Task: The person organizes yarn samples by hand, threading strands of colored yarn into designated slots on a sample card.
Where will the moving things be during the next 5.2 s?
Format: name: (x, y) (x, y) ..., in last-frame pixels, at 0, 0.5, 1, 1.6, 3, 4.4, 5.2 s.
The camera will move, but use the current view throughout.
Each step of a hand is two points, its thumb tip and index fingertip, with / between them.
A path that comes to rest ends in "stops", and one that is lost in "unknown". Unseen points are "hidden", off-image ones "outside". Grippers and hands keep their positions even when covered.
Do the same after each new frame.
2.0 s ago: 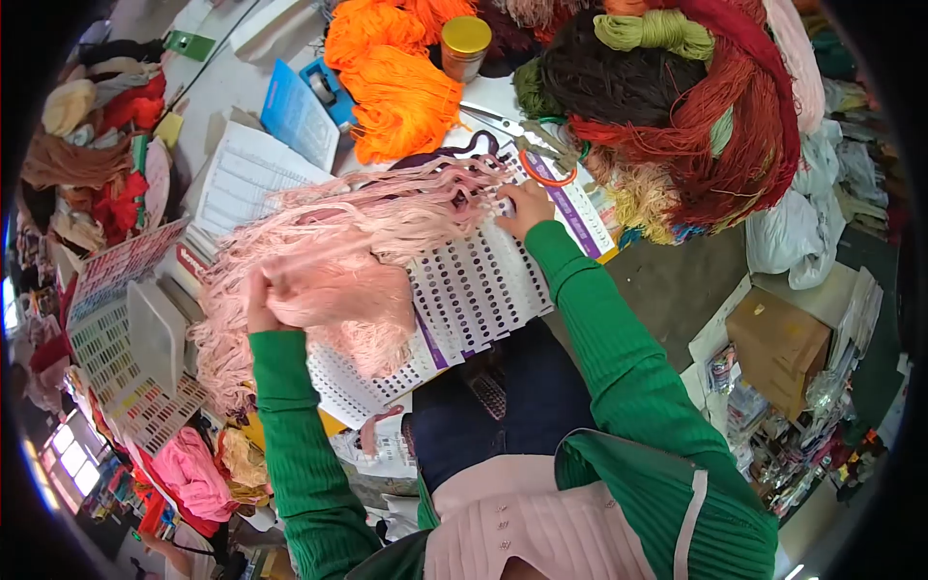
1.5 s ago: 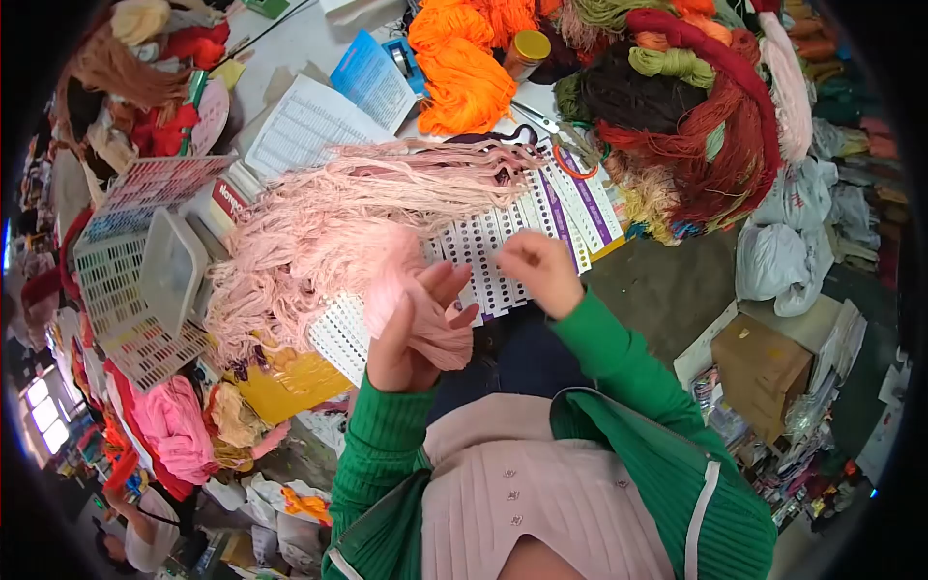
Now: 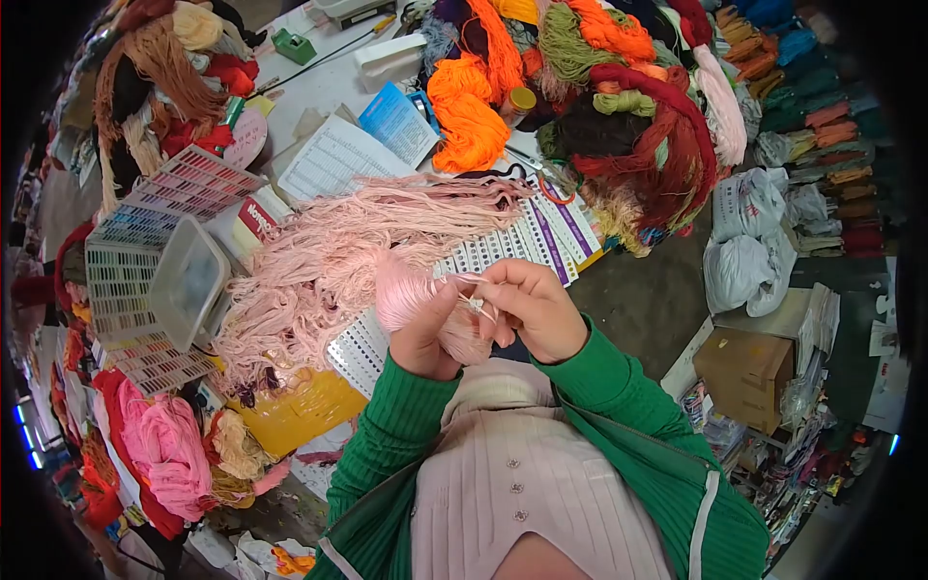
pale pink yarn skein: (418, 300) (423, 307) (431, 306) (478, 274) (500, 217) (493, 210) (494, 233)
pale pink yarn strand: hidden hidden (492, 290) (520, 268) (605, 205) (526, 212) hidden
left hand: (444, 289)/(479, 284) (437, 294)/(486, 274) (444, 305)/(491, 276) (494, 267)/(524, 254) (531, 214)/(530, 223) (512, 217)/(508, 222) (491, 232)/(509, 232)
right hand: (491, 290)/(479, 298) (486, 307)/(478, 311) (484, 315)/(479, 321) (518, 285)/(511, 284) (557, 207)/(557, 201) (538, 218)/(538, 204) (535, 236)/(534, 236)

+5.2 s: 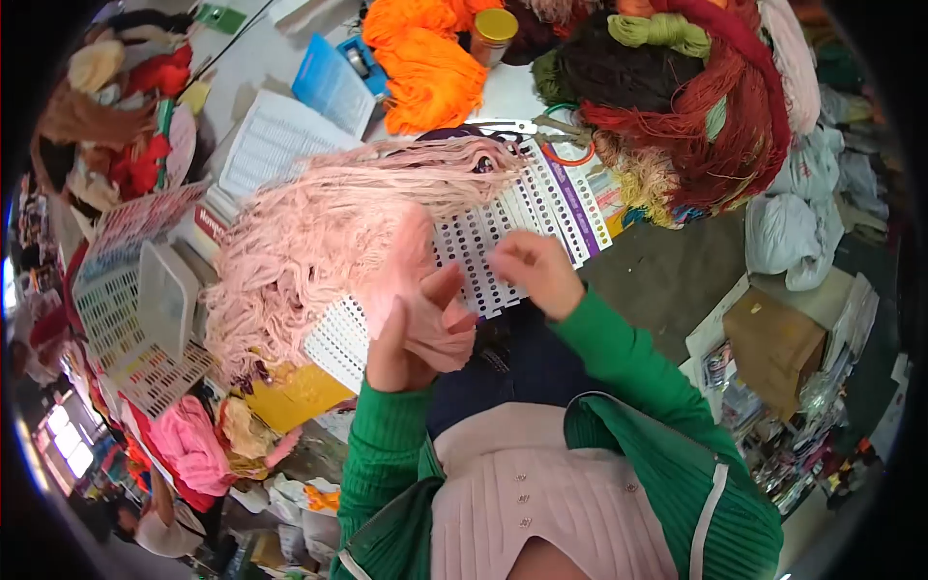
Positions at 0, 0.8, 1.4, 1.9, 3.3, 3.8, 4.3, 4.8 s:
pale pink yarn skein: (412, 290) (313, 445) (294, 463) (299, 449) (377, 248) (487, 183) (493, 181) (495, 181)
pale pink yarn strand: hidden hidden (353, 467) (356, 467) (684, 205) (627, 182) (618, 185) (614, 192)
punched yarn sample card: (577, 203) (577, 203) (577, 203) (577, 203) (577, 203) (555, 207) (557, 207) (557, 199)
left hand: (397, 301)/(445, 273) (327, 462)/(377, 430) (283, 477)/(351, 457) (327, 460)/(360, 438) (437, 241)/(442, 233) (529, 187)/(524, 183) stops
right hand: (495, 263)/(495, 260) (387, 457)/(381, 454) (369, 485)/(361, 483) (373, 481)/(367, 480) (616, 194)/(616, 193) (553, 183)/(553, 168) (545, 194)/(545, 168) (549, 183)/(549, 169)

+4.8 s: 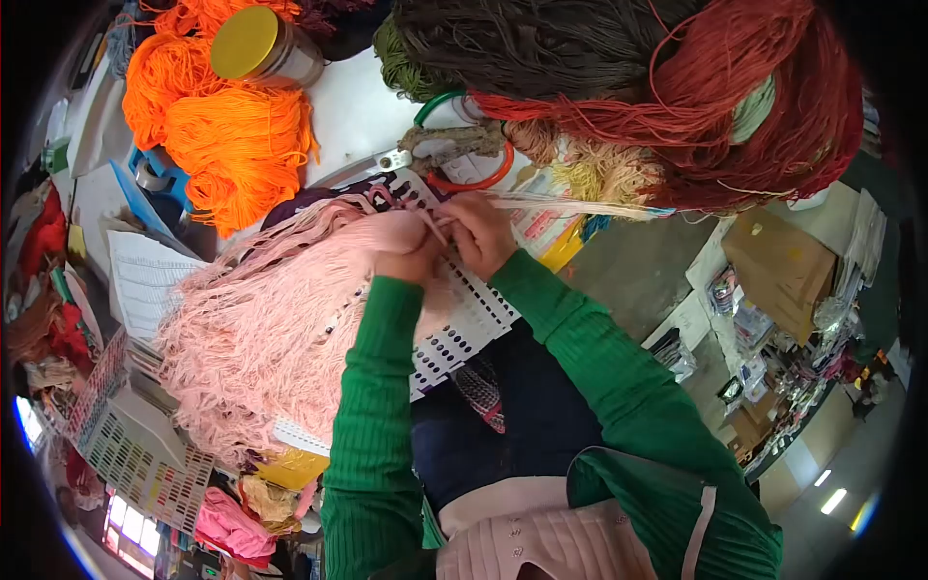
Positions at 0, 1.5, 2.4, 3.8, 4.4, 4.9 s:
pale pink yarn skein: (380, 238) (413, 550) (399, 541) (366, 480) (342, 451) (342, 451)
punched yarn sample card: (464, 261) outside hidden hidden hidden hidden
left hand: (428, 234)/(429, 225) outside/(380, 568) outside (392, 497)/(393, 497) (351, 467)/(352, 464) (362, 480)/(362, 477)
right hand: (452, 226)/(445, 208) outside outside (362, 465)/(341, 459) (444, 418)/(436, 399) (751, 12)/outside

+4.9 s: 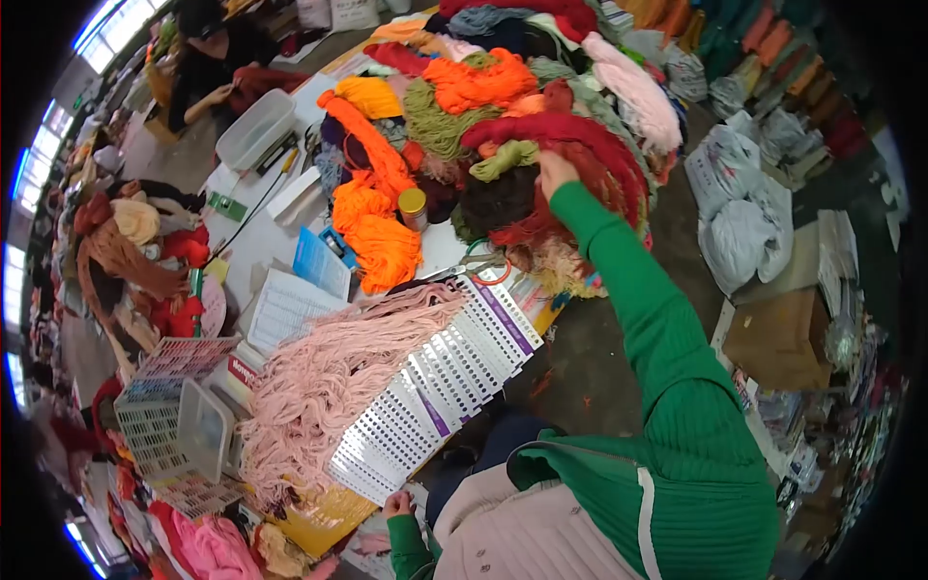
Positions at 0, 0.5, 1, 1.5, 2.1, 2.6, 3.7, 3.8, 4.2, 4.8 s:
crimson yarn skein: (568, 138) (538, 126) (311, 479) (309, 526) (303, 522) (291, 513) (242, 500) (250, 510) (245, 538) (205, 574)
left hand: (402, 495)/(403, 495) (383, 505)/(386, 502) (315, 506)/(303, 478) (301, 548)/(274, 534) (274, 544)/(268, 528) (278, 537)/(268, 523) (250, 550)/(234, 539) (266, 554)/(258, 544) (194, 558)/(196, 554) outside/(154, 572)
right hand: (539, 170)/(531, 159) (546, 145)/(554, 132) (356, 511)/(338, 508) (314, 552)/(319, 547) (318, 536)/(318, 533) (288, 541)/(264, 520) (247, 517)/(253, 514) (246, 534)/(253, 532) (276, 540)/(278, 536) (238, 565)/(229, 557)

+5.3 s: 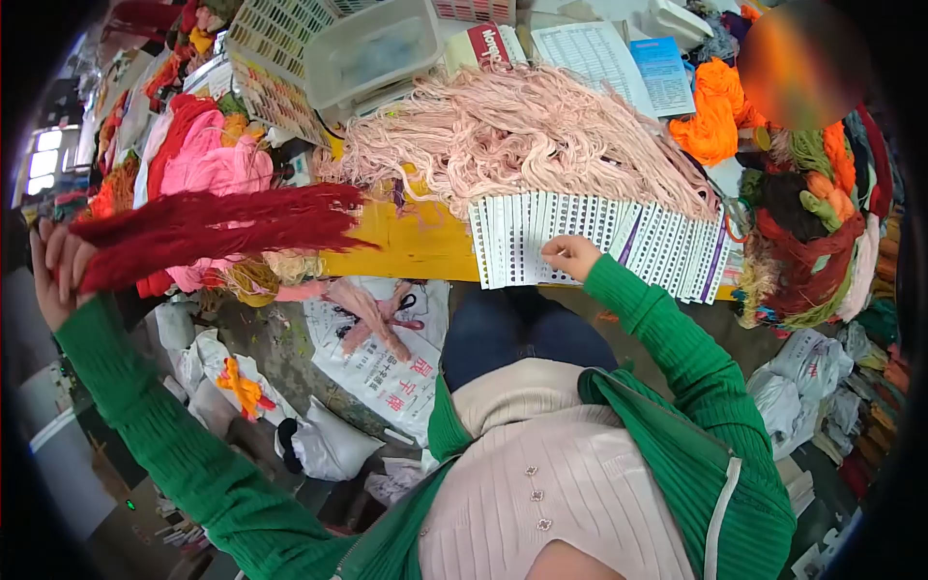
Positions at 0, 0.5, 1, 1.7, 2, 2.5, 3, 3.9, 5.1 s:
crimson yarn skein: (196, 232) (425, 215) (447, 212) (457, 214) (458, 213) (462, 213) (333, 245) (393, 198) (409, 214)
crimson yarn strand: hidden hidden hidden hidden hidden (499, 218) (524, 202) (560, 180) (554, 180)
left hand: (54, 241)/(67, 208) (446, 221)/(471, 211) (482, 226)/(488, 217) (491, 224)/(495, 219) (485, 219)/(488, 214) (494, 222)/(494, 216) (245, 262)/(249, 261) (415, 199)/(420, 204) (466, 214)/(467, 219)
right hand: (545, 262)/(541, 255) (477, 232)/(470, 236) (497, 228)/(493, 225) (501, 228)/(496, 226) (506, 226)/(502, 223) (509, 233)/(507, 227) (730, 181)/(726, 175) (484, 230)/(483, 221) (472, 232)/(475, 206)

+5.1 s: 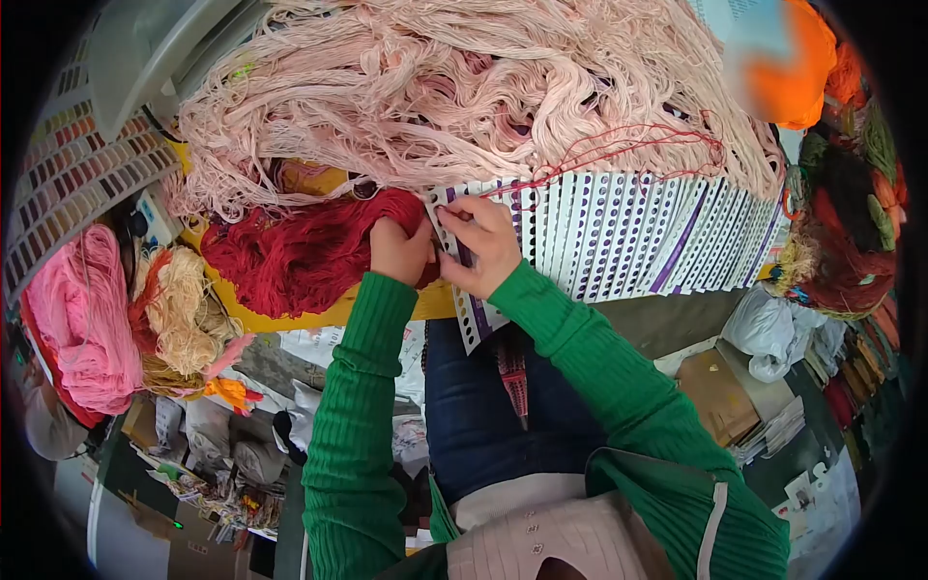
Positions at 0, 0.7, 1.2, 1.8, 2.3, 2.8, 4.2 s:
crimson yarn skein: (326, 246) (227, 278) (340, 265) (343, 272) (328, 264) (274, 254) (239, 263)
crimson yarn strand: (594, 152) (384, 214) hidden hidden hidden hidden hidden
crimson yarn strand: hidden hidden hidden hidden (447, 260) (679, 161) (411, 207)
punched yarn sample card: hidden (451, 234) (451, 234) (451, 234) (451, 234) (451, 234) (481, 279)
left hand: (428, 219)/(430, 229) (124, 347)/(124, 318) (384, 270)/(437, 254) (429, 295)/(444, 277) (343, 287)/(348, 272) (349, 264)/(356, 253) (172, 328)/(189, 296)
right hand: (445, 261)/(444, 216) (439, 257)/(440, 204) (440, 299)/(433, 300) (466, 294)/(453, 299) (551, 274)/(553, 283) (579, 215)/(577, 205) (461, 243)/(469, 202)

